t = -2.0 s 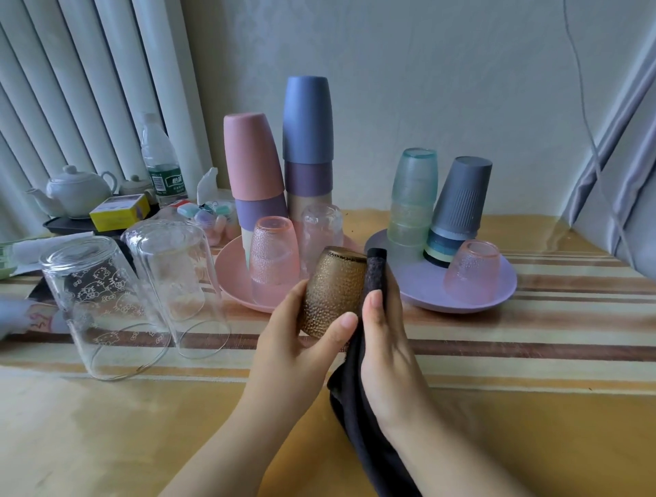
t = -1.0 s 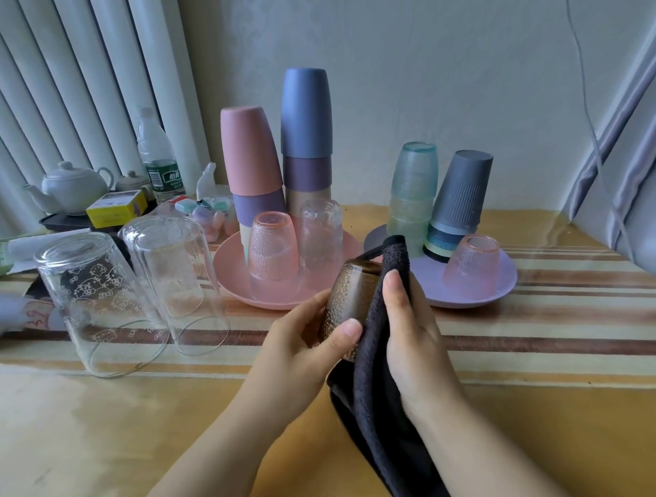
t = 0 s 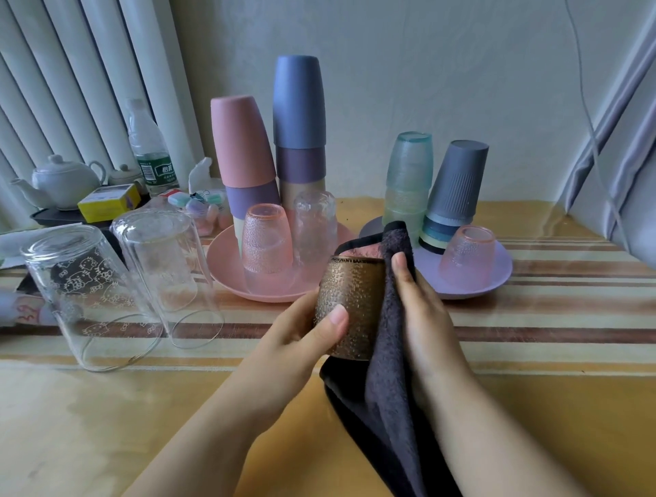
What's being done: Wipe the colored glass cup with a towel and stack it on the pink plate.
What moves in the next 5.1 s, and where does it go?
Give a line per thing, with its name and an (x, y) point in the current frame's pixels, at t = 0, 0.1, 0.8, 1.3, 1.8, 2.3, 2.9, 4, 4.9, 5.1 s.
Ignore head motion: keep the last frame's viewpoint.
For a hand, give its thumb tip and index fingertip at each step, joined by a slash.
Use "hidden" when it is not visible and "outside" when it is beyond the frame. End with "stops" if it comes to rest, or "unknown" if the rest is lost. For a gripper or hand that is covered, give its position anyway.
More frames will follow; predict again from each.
amber textured glass cup: (352, 307) (351, 305) (334, 300) (343, 319) (328, 295) (328, 278) (323, 274) (264, 250) (268, 212) (267, 215)
dark gray and pink towel: (384, 379) (384, 379) (373, 384) (391, 389) (366, 386) (363, 384) (365, 384) (376, 401) (370, 389) (383, 390)
left hand: (354, 320)/(368, 302) (353, 321)/(363, 300) (355, 322)/(339, 277) (365, 350)/(346, 288) (302, 277)/(341, 281) (304, 280)/(326, 284) (318, 302)/(322, 282) (296, 270)/(244, 236) (287, 231)/(243, 200) (347, 268)/(344, 250)
right hand: (392, 254)/(361, 261) (382, 247)/(345, 262) (363, 261)/(349, 255) (370, 268)/(362, 268) (364, 269)/(351, 254) (363, 272)/(353, 251) (368, 273)/(347, 260) (371, 316)/(354, 287) (376, 315)/(359, 284) (421, 299)/(407, 269)

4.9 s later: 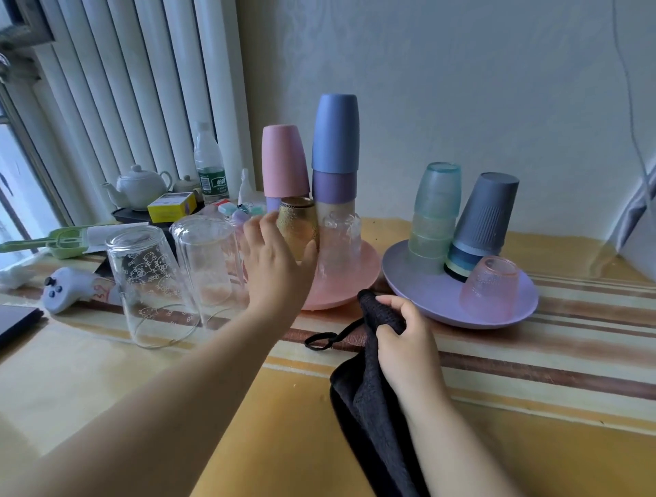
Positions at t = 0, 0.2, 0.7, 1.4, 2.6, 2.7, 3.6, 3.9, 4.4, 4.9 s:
pink textured glass cup: (490, 287) (490, 287) (490, 287) (421, 255) (359, 302) (363, 305) (354, 300) (368, 304) (360, 297) (366, 303)
dark gray and pink towel: (371, 402) (383, 405) (395, 390) (391, 386) (366, 388) (370, 390) (365, 390) (376, 386) (369, 390) (379, 389)
left hand: (311, 246)/(276, 216) (361, 285)/(361, 268) (503, 296)/(482, 266) (447, 269)/(417, 236) (368, 324)/(374, 292) (371, 325)/(375, 293) (364, 308)/(363, 294) (352, 297)/(371, 292) (366, 308)/(356, 281) (344, 298)/(376, 304)
right hand: (384, 332)/(371, 301) (430, 323)/(419, 293) (473, 341)/(471, 309) (470, 336)/(466, 307) (391, 280)/(382, 248) (402, 280)/(376, 260) (383, 289)/(386, 267) (400, 276)/(365, 275) (399, 286)/(388, 266) (397, 280)/(358, 279)

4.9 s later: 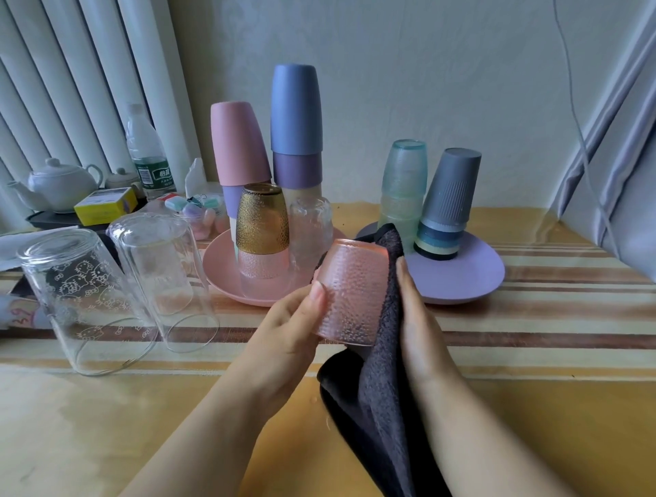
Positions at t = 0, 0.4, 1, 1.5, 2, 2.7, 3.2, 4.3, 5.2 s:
pink textured glass cup: (353, 292) (346, 287) (357, 292) (348, 292) (357, 305) (349, 304) (349, 292) (335, 292) (348, 317)
dark gray and pink towel: (377, 381) (367, 383) (380, 384) (367, 384) (382, 385) (368, 385) (369, 385) (365, 387) (385, 388)
left hand: (334, 289)/(364, 291) (315, 281)/(329, 284) (326, 278)/(374, 286) (358, 297)/(351, 282) (341, 305)/(371, 312) (346, 306)/(358, 295) (313, 279)/(332, 283) (348, 293)/(337, 268) (350, 330)/(336, 295)
right hand: (385, 264)/(341, 267) (380, 264)/(362, 254) (387, 263)/(342, 259) (385, 264)/(368, 248) (384, 266)/(348, 287) (386, 262)/(372, 253) (383, 260)/(357, 254) (378, 275)/(358, 262) (381, 257)/(356, 254)

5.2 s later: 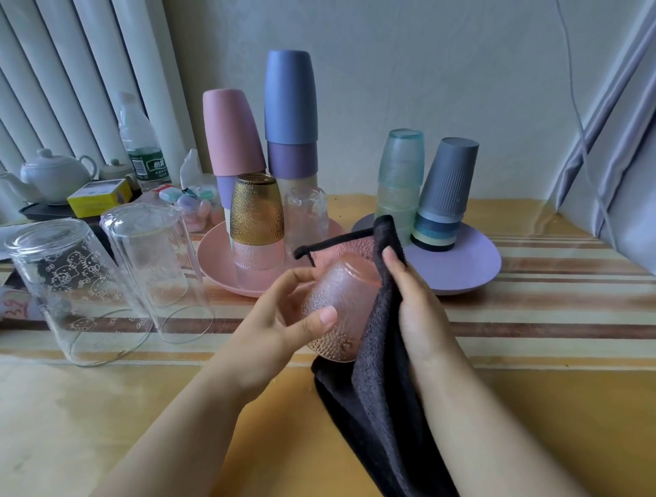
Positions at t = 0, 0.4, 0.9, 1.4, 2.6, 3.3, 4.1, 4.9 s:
pink textured glass cup: (342, 307) (336, 294) (323, 295) (273, 232) (258, 181) stops
light blue textured glass cup: (402, 158) (402, 158) (402, 158) (402, 158) (402, 158) (405, 158) (414, 119) (307, 267)
dark gray and pink towel: (378, 377) (361, 376) (357, 376) (362, 390) (371, 364) (381, 346) (378, 352) (375, 368)
left hand: (342, 320)/(330, 286) (307, 271)/(329, 270) (348, 297)/(334, 277) (312, 243)/(255, 218) (324, 222)/(316, 197) (425, 185)/(387, 165) (431, 151)/(393, 131) (332, 294)/(306, 279)
right hand: (375, 247)/(350, 245) (375, 257)/(355, 243) (359, 264)/(344, 260) (345, 281)/(338, 289) (407, 257)/(399, 260) (455, 264)/(461, 252) (448, 264)/(452, 251) (357, 272)/(358, 259)

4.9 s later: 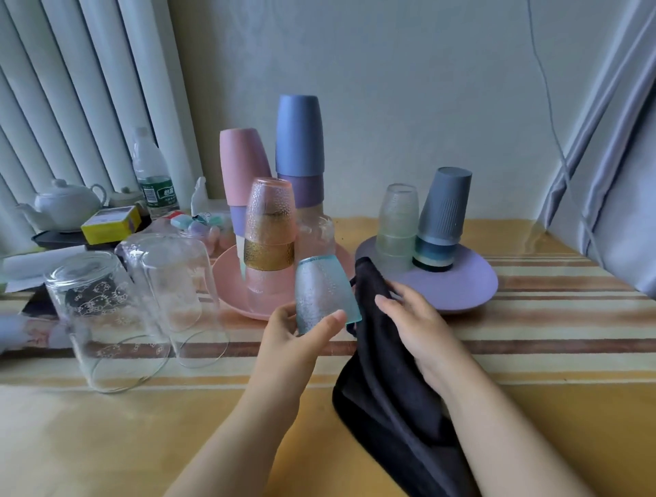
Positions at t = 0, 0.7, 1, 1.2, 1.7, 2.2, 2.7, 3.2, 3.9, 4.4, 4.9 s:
light blue textured glass cup: (326, 294) (314, 289) (320, 283) (328, 286) (358, 293) (344, 285) (367, 298) (358, 303) (366, 305) (352, 301) (345, 301)
dark gray and pink towel: (387, 387) (387, 400) (377, 333) (364, 343) (368, 370) (351, 376) (389, 376) (377, 380) (375, 373) (373, 383) (366, 388)
left hand: (349, 318)/(320, 303) (335, 305)/(316, 300) (337, 308)/(322, 288) (354, 316)/(337, 287) (356, 336)/(363, 308) (357, 320)/(332, 281) (336, 295)/(375, 302) (370, 326)/(364, 293) (345, 306)/(344, 310) (337, 302)/(336, 293) (360, 313)/(347, 284)
right hand: (367, 295)/(366, 282) (362, 372)/(388, 373) (380, 267)/(354, 274) (369, 281)/(352, 267) (394, 271)/(339, 286) (380, 289)/(368, 259) (402, 260)/(348, 265) (398, 280)/(371, 270) (412, 275)/(381, 265) (382, 277)/(349, 271) (384, 292)/(366, 275)

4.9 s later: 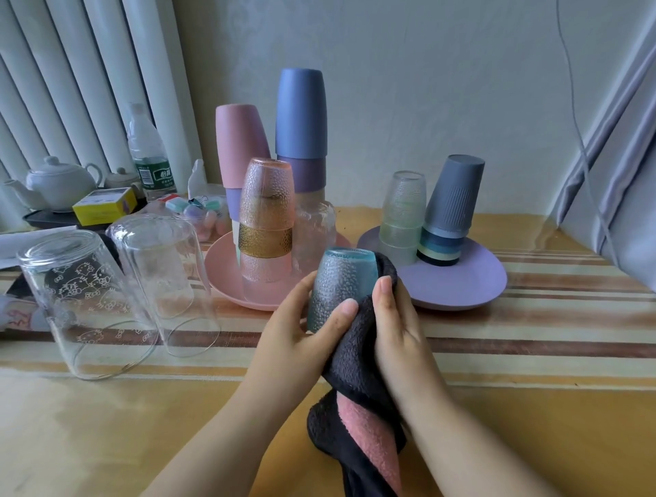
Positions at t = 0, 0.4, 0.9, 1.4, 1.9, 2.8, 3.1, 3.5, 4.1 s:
light blue textured glass cup: (342, 292) (343, 293) (323, 288) (288, 179) (275, 144) (270, 164) stops
clear textured glass cup: (405, 199) (405, 199) (405, 199) (405, 199) (405, 199) (405, 199) (405, 199) (410, 196) (389, 228)
dark gray and pink towel: (361, 387) (367, 382) (359, 384) (358, 385) (359, 379) (399, 349) (399, 338) (397, 333) (390, 355)
left hand: (358, 306)/(346, 273) (317, 284)/(346, 283) (349, 319)/(319, 272) (322, 210)/(270, 178) (300, 157)/(251, 136) (411, 224)/(372, 198) (432, 216)/(381, 190) (427, 215)/(395, 197) (422, 265)/(371, 222)
right hand: (385, 284)/(366, 265) (389, 265)/(358, 268) (369, 282)/(357, 277) (375, 281)/(366, 282) (374, 284)/(371, 279) (450, 268)/(436, 277) (453, 269)/(432, 278) (450, 270)/(430, 281) (445, 268)/(428, 272)

